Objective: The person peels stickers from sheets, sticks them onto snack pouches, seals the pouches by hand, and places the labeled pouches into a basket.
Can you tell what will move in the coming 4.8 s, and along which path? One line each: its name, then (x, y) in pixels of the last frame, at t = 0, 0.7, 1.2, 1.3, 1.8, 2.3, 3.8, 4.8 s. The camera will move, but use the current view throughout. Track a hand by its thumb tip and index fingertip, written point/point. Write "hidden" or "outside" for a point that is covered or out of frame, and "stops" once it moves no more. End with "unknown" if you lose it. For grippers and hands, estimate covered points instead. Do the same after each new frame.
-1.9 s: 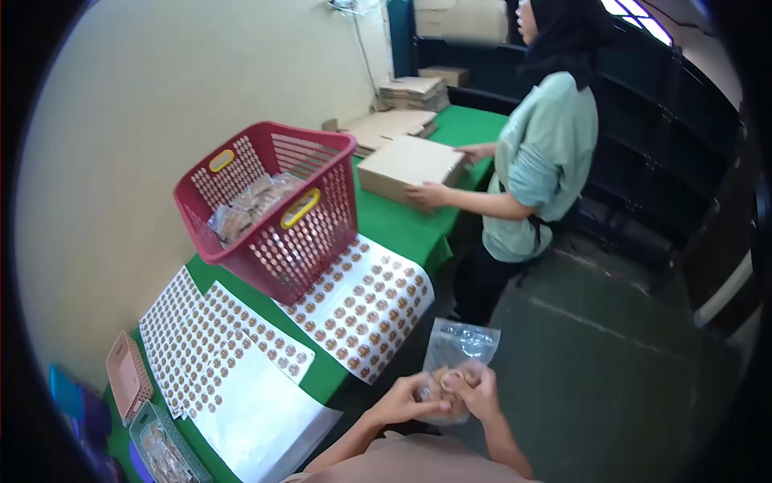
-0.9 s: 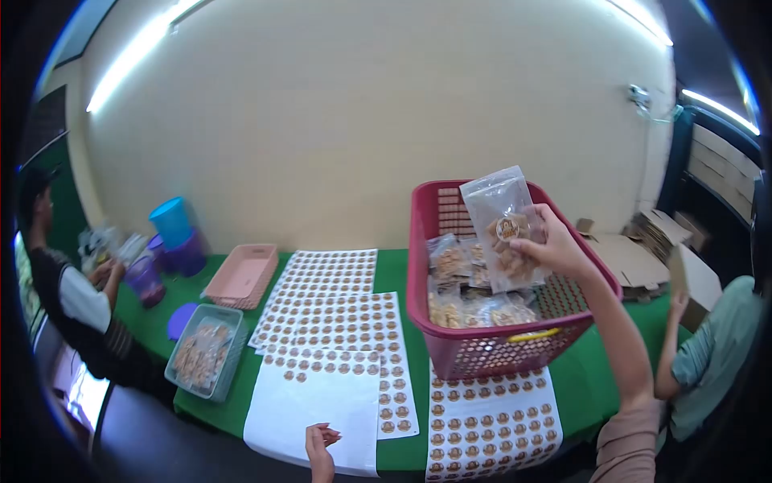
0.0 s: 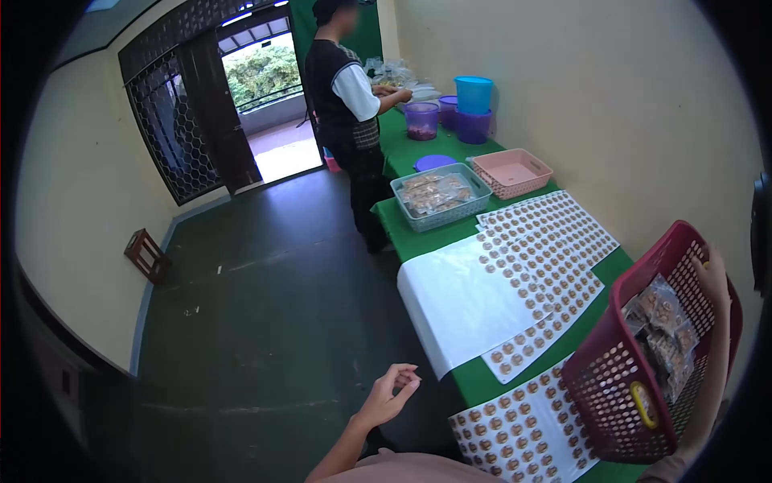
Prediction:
clear zip pouch of brown snacks: hidden hidden hidden hidden (409, 165) (422, 162) (443, 154) (446, 162)
left hand: (415, 382)/(413, 369) (269, 374)/(271, 369) (274, 325)/(278, 322) (282, 301)/(286, 299) (356, 238)/(359, 235) (406, 175)/(413, 171) (436, 155)/(441, 155) (438, 166)/(445, 164)
right hand: (698, 263)/(705, 249) (324, 378)/(331, 369) (325, 306)/(335, 298) (354, 287)/(369, 283) (418, 284)/(441, 286) (416, 264)/(437, 272) (459, 250)/(476, 255) (478, 256)/(484, 255)

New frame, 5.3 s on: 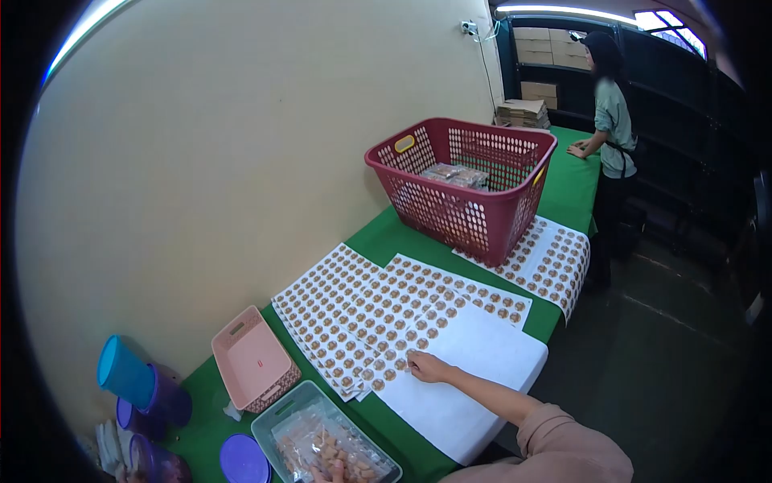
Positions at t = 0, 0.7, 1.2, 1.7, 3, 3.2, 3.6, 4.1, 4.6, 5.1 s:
clear zip pouch of brown snacks: (316, 449) (549, 345) (655, 299) (661, 301) (520, 338) (502, 348) (478, 354) (465, 355) (462, 349) (461, 349)
round brown logo sticker: (408, 367) (575, 306) (648, 318) (651, 322) (511, 358) (494, 367) (473, 369) (463, 369) stops
left hand: (310, 459)/(302, 447) (546, 374)/(520, 350) (644, 334)/(629, 312) (651, 336)/(634, 314) (519, 352)/(498, 344) (498, 362)/(485, 358) (474, 368)/(474, 370) (460, 365)/(460, 372) (469, 365)/(468, 376) (465, 368)/(468, 379)
right hand: (414, 368)/(411, 364) (586, 314)/(589, 305) (655, 329)/(662, 321) (659, 333)/(667, 326) (521, 346)/(507, 354) (504, 353)/(495, 364) (479, 357)/(482, 366) (464, 356)/(468, 366) (465, 354)/(485, 356) (466, 347)/(471, 360)

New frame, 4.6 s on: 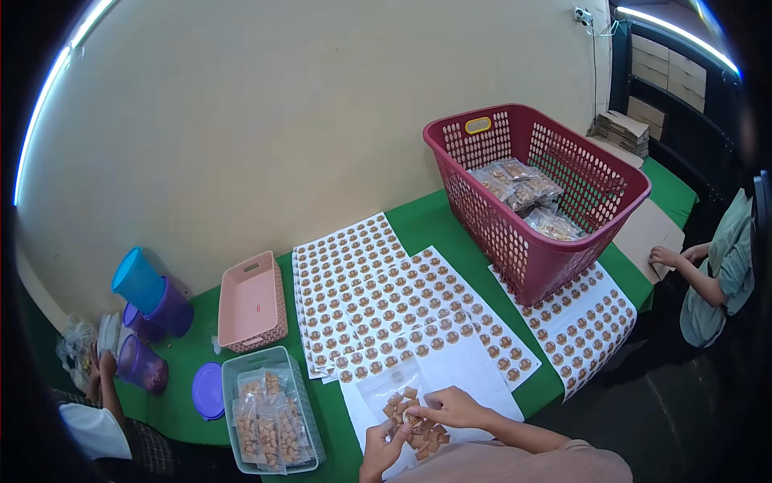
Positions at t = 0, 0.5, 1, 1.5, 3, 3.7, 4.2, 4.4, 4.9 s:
clear zip pouch of brown snacks: (407, 411) (405, 410) (412, 419) (419, 414) (415, 425) (430, 404) (426, 403) (433, 404) (449, 385)
round brown logo sticker: (413, 415) (410, 417) (418, 428) (421, 421) (418, 425) (434, 410) (429, 412) (440, 414) (450, 395)
left hand: (410, 424)/(408, 431) (406, 423)/(406, 432) (410, 430)/(417, 427) (406, 422)/(409, 424) (397, 407)/(385, 390) (413, 380)/(415, 383) (416, 384)/(415, 391) (416, 393)/(418, 393) (425, 399)/(414, 380)
right hand: (412, 413)/(440, 418) (416, 407)/(420, 417) (419, 425)/(435, 432) (422, 420)/(426, 426) (410, 416)/(407, 413) (421, 379)/(423, 384) (432, 381)/(444, 385) (439, 380)/(451, 383) (463, 374)/(465, 378)

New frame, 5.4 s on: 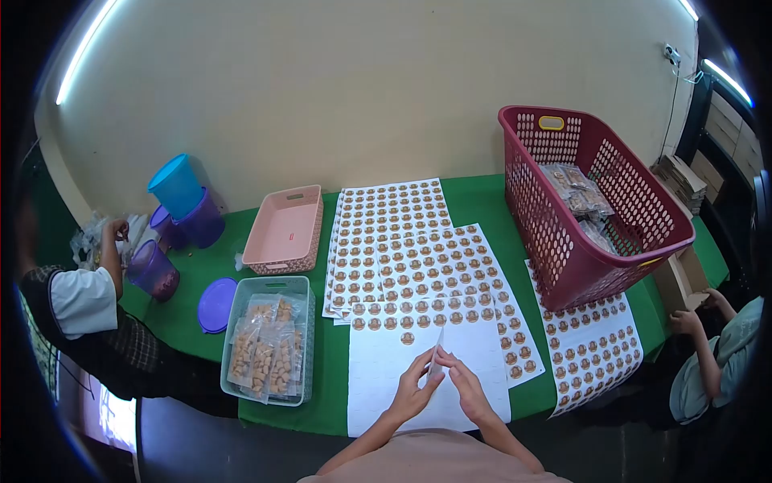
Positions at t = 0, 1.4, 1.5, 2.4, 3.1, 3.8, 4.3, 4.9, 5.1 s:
clear zip pouch of brown snacks: (435, 362) (423, 380) (434, 372) (422, 387) (421, 390) (429, 363) (417, 391) (419, 377) (431, 361)
left hand: (438, 371)/(437, 350) (393, 379)/(395, 377) (382, 373)/(385, 367) (409, 378)/(412, 372) (407, 373)/(410, 369) (431, 394)/(392, 339) (397, 369)/(408, 366) (404, 367)/(404, 362) (394, 360)/(389, 342)
right hand: (452, 370)/(437, 361) (442, 385)/(447, 388) (449, 373)/(456, 378) (431, 376)/(439, 352) (436, 375)/(435, 373) (436, 365)/(432, 360) (427, 369)/(431, 347) (436, 368)/(430, 363) (447, 353)/(440, 347)

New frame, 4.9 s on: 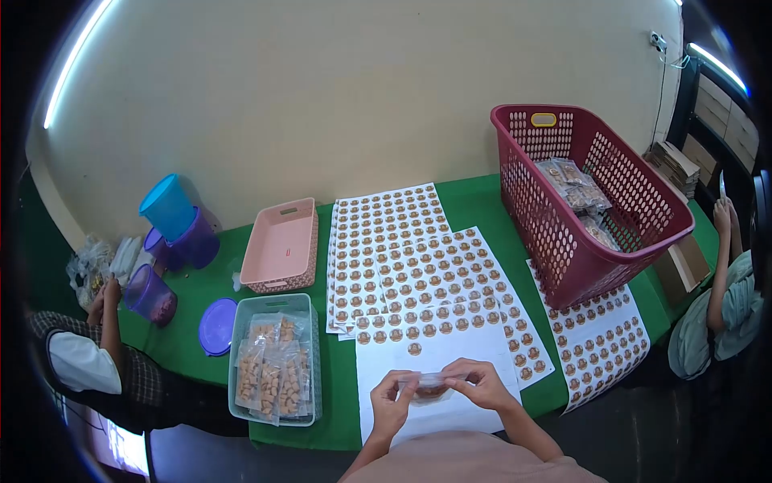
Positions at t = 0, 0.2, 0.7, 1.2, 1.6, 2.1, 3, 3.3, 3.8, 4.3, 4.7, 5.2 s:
clear zip pouch of brown snacks: (429, 386) (441, 370) (427, 392) (434, 390) (427, 378) (442, 363) (582, 175) (566, 174) (566, 174) hidden hidden hidden
round brown logo sticker: hidden hidden (430, 406) (436, 404) (432, 389) (451, 373) (595, 168) (580, 164) hidden hidden hidden hidden
left hand: (416, 382)/(415, 376) (406, 376)/(399, 358) (419, 387)/(424, 385) (421, 385)/(423, 377) (426, 390)/(424, 380) (420, 379)/(423, 369) (521, 355)/(513, 345) (508, 380)/(496, 372) (505, 414)/(488, 407) outside outside outside
right hand: (449, 380)/(442, 376) (458, 364)/(451, 359) (445, 378)/(445, 372) (448, 372)/(440, 372) (433, 393)/(434, 382) (462, 373)/(458, 364) (602, 159)/(605, 157) (591, 127)/(591, 130) (585, 139)/(582, 137) outside outside (297, 452)/(293, 428)

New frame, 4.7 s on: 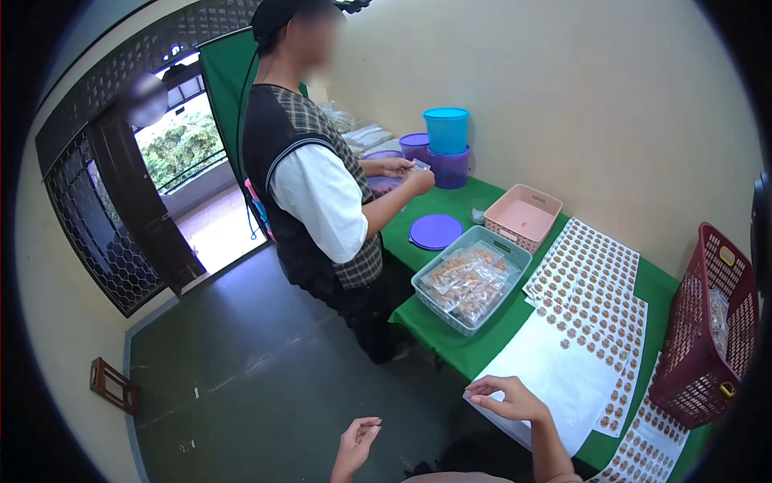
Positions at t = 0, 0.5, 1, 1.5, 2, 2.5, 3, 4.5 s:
clear zip pouch of brown snacks: hidden (447, 276) (447, 276) (447, 276) (453, 274) (460, 263) (484, 284) (526, 302)
left hand: (376, 429)/(377, 421) (373, 359)/(375, 353) (415, 312)/(417, 309) (441, 278)/(440, 267) (440, 277)/(444, 257) (437, 255)/(456, 254) (466, 280)/(480, 271) (521, 286)/(531, 291)
right hand: (476, 400)/(472, 391) (458, 334)/(466, 319) (447, 336)/(459, 315) (448, 320)/(460, 318) (444, 314)/(460, 315) (491, 357)/(512, 362) (482, 366)/(507, 363) (543, 355)/(561, 345)

